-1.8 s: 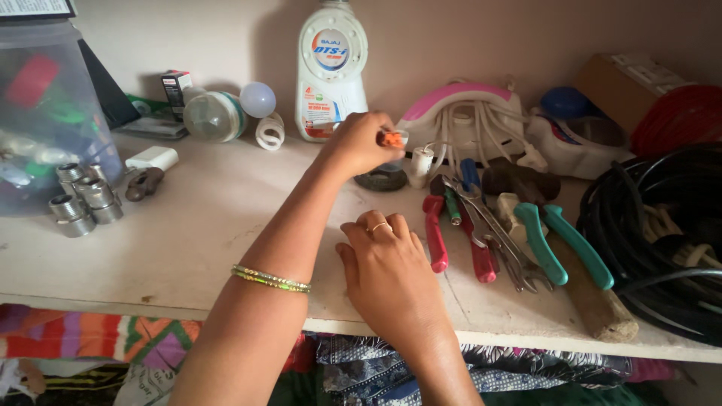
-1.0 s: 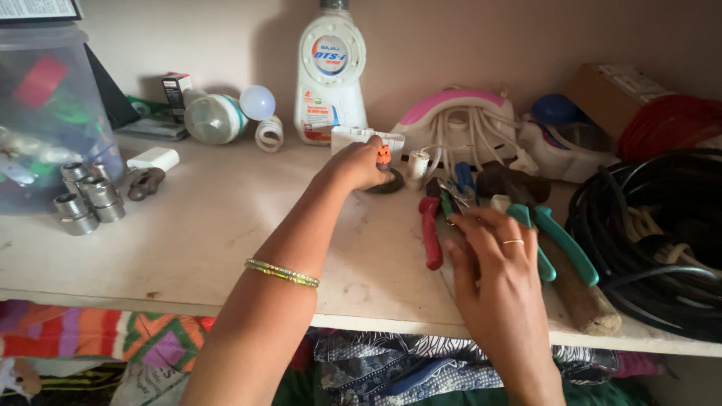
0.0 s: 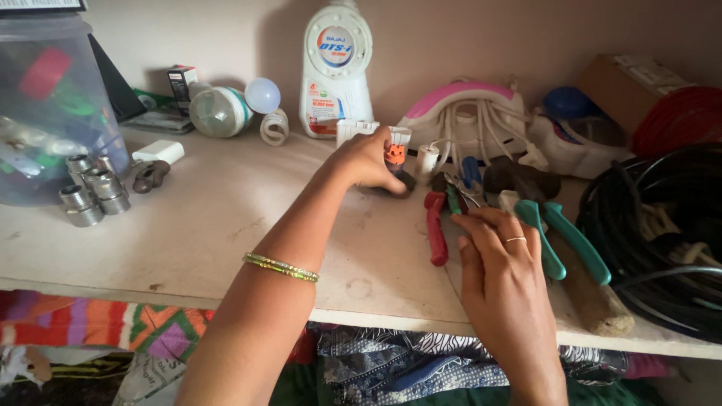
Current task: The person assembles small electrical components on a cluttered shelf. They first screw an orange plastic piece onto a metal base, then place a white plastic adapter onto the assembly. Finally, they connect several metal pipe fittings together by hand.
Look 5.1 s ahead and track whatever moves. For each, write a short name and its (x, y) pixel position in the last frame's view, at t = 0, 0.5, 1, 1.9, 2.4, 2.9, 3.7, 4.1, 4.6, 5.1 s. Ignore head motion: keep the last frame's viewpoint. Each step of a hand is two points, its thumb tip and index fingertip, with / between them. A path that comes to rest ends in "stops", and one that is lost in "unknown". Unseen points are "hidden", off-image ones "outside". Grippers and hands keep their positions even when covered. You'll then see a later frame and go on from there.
small metal cylinder with orange plastic top: (395, 157) (393, 151) (408, 163) (410, 161) (413, 172) (422, 174) (417, 159) (413, 162) (411, 158) (407, 159)
left hand: (401, 193)/(386, 147) (402, 184)/(383, 145) (410, 199)/(397, 146) (414, 196)/(398, 145) (414, 195)/(396, 142) (408, 193)/(422, 145) (428, 158)/(418, 150) (415, 148)/(404, 146) (419, 170)/(411, 145) (416, 168)/(411, 146)
right hand: (465, 242)/(460, 217) (465, 243)/(459, 217) (461, 247)/(456, 220) (459, 248)/(453, 220) (446, 248)/(452, 221) stops

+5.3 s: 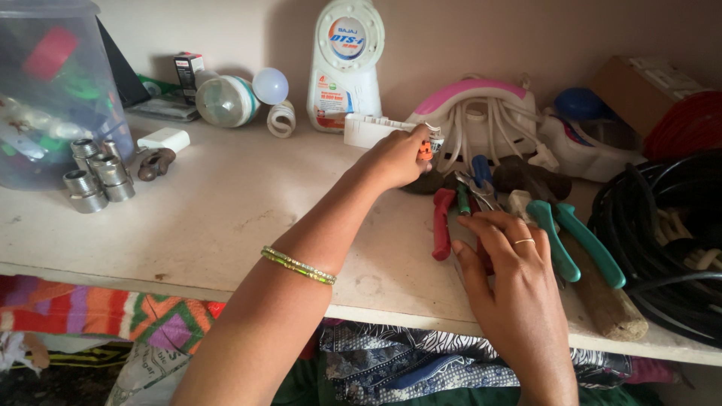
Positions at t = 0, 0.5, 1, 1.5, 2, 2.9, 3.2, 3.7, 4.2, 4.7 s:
dark rusty metal clamp piece: (156, 164) (156, 164) (156, 164) (156, 164) (156, 164) hidden hidden (456, 215) (481, 240) (492, 225)
left hand: (429, 165)/(422, 141) (427, 164)/(426, 143) (430, 173)/(424, 138) (428, 188)/(417, 133) (393, 153)/(379, 125) (188, 146)/(190, 143) (221, 161)/(222, 120) (450, 223)/(445, 190) (436, 217)/(431, 205) (414, 251)/(418, 213)
right hand: (459, 248)/(468, 223) (459, 248)/(469, 223) (462, 248)/(471, 223) (464, 248)/(470, 221) (462, 252)/(472, 228) (491, 249)/(490, 214) (530, 245)/(530, 202) (488, 251)/(505, 205) (496, 255)/(501, 228) (518, 243)/(524, 227)

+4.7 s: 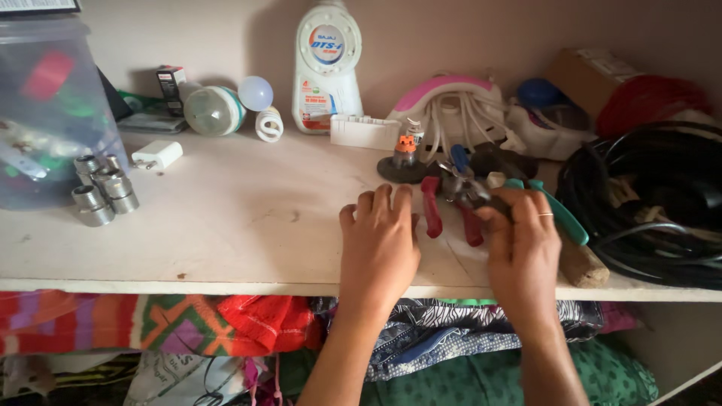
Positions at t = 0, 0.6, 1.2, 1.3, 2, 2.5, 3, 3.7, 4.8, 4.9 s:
dark rusty metal clamp piece: (470, 195) (441, 137) (427, 149) (425, 151) (425, 166) hidden hidden (429, 166) stops
white plastic charger adapter: (158, 155) (158, 155) (158, 155) (158, 155) (158, 155) (158, 155) (158, 155) hidden (282, 107) (318, 113)
left hand: (404, 230)/(404, 195) (406, 226)/(408, 210) (403, 234)/(408, 220) (403, 234)/(408, 219) (405, 231)/(407, 222) (391, 221)/(387, 190) (390, 219)/(382, 175) (182, 148)/(175, 128) (258, 137)/(267, 76) (291, 145)/(315, 90)
right hand: (494, 210)/(498, 196) (453, 143)/(459, 122) (430, 153)/(428, 141) (428, 158)/(429, 146) (436, 172)/(426, 167) (412, 181)/(404, 169) (394, 225)/(386, 187) (384, 217)/(387, 193) (376, 219)/(378, 191) (378, 218)/(381, 192)

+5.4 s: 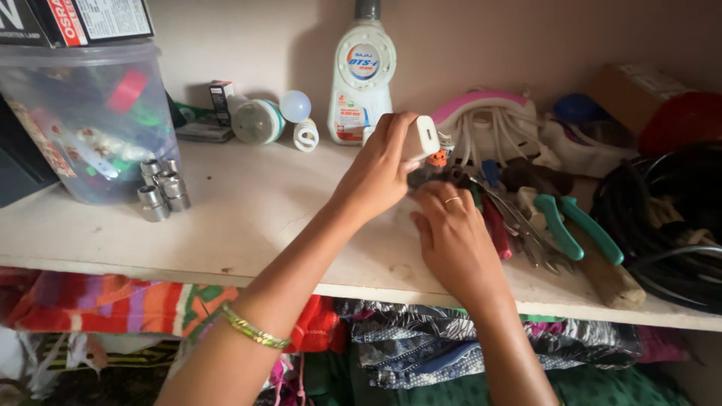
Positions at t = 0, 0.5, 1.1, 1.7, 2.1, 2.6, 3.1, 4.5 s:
white plastic charger adapter: (421, 136) (425, 162) (433, 186) (436, 196) (436, 196) (439, 199) (434, 195) (434, 195)
left hand: (409, 163)/(414, 116) (423, 175)/(408, 151) (439, 200)/(423, 165) (440, 220)/(428, 172) (435, 221)/(429, 187) (438, 224)/(438, 191) (423, 181)/(436, 164) (174, 162)/(167, 162)
right hand: (417, 217)/(415, 196) (539, 188)/(549, 172) (483, 214)/(477, 186) (473, 226)/(460, 200) (473, 228)/(459, 202) (475, 233)/(454, 207) (462, 224)/(450, 200) (449, 233)/(452, 212)

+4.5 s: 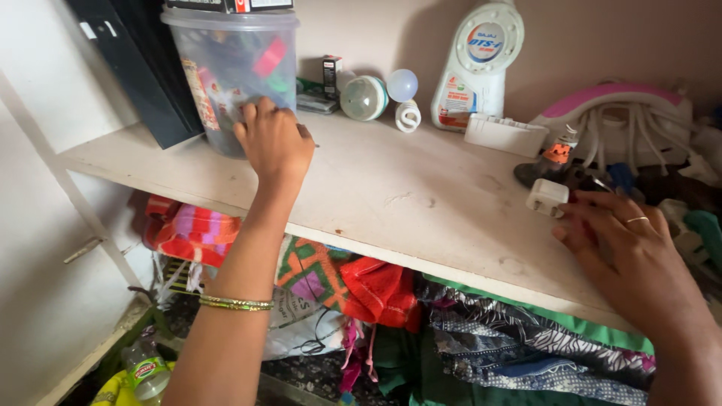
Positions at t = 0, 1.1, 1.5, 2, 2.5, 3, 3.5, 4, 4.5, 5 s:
thin metal pipe fitting: hidden (581, 212) (602, 211) (599, 211) (598, 207) (603, 202) (672, 163) (599, 150) (590, 164) (590, 161)
left hand: (297, 128)/(291, 127) (544, 203)/(561, 202) (569, 223)/(584, 224) (569, 219)/(580, 216) (571, 213)/(580, 219) (552, 203)/(541, 202) (541, 240)/(549, 215) stops
right hand: (569, 234)/(575, 212) (593, 228)/(612, 212) (611, 217)/(622, 205) (606, 221)/(614, 213) (604, 218)/(618, 204) (609, 214)/(606, 191) (697, 176)/(703, 157) (620, 152)/(612, 139) (619, 159)/(601, 151) (604, 156)/(598, 150)

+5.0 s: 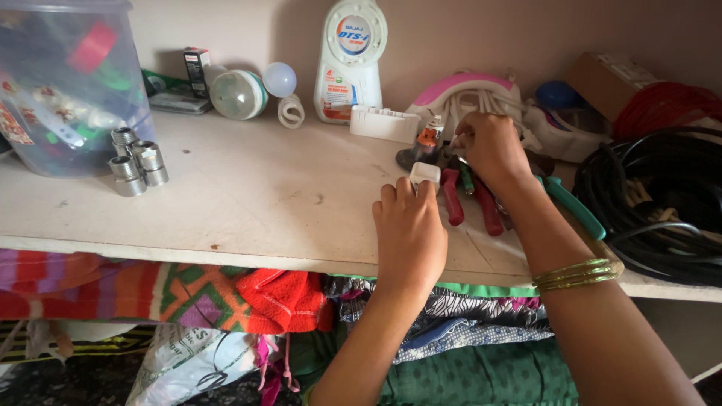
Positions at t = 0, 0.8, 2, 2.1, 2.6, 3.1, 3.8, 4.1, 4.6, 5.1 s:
shiny metal socket fitting: (123, 140) (123, 140) (123, 140) (123, 140) (123, 140) (123, 140) (123, 140) (127, 132) (135, 117) (340, 160)
left hand: (425, 215)/(427, 193) (425, 215)/(427, 194) (424, 215)/(422, 172) (424, 213)/(422, 171) (427, 210)/(426, 187) (382, 182)/(375, 163) (140, 128)/(95, 132) (124, 134)/(102, 131) (149, 110)/(133, 109) (323, 138)/(324, 133)
right hand: (464, 137)/(459, 132) (457, 136)/(470, 130) (470, 170)/(453, 154) (456, 182)/(445, 165) (443, 208)/(437, 174) (429, 211)/(430, 186) (431, 216)/(436, 192) (430, 215)/(437, 192) (429, 214)/(431, 195) (428, 210)/(440, 178)

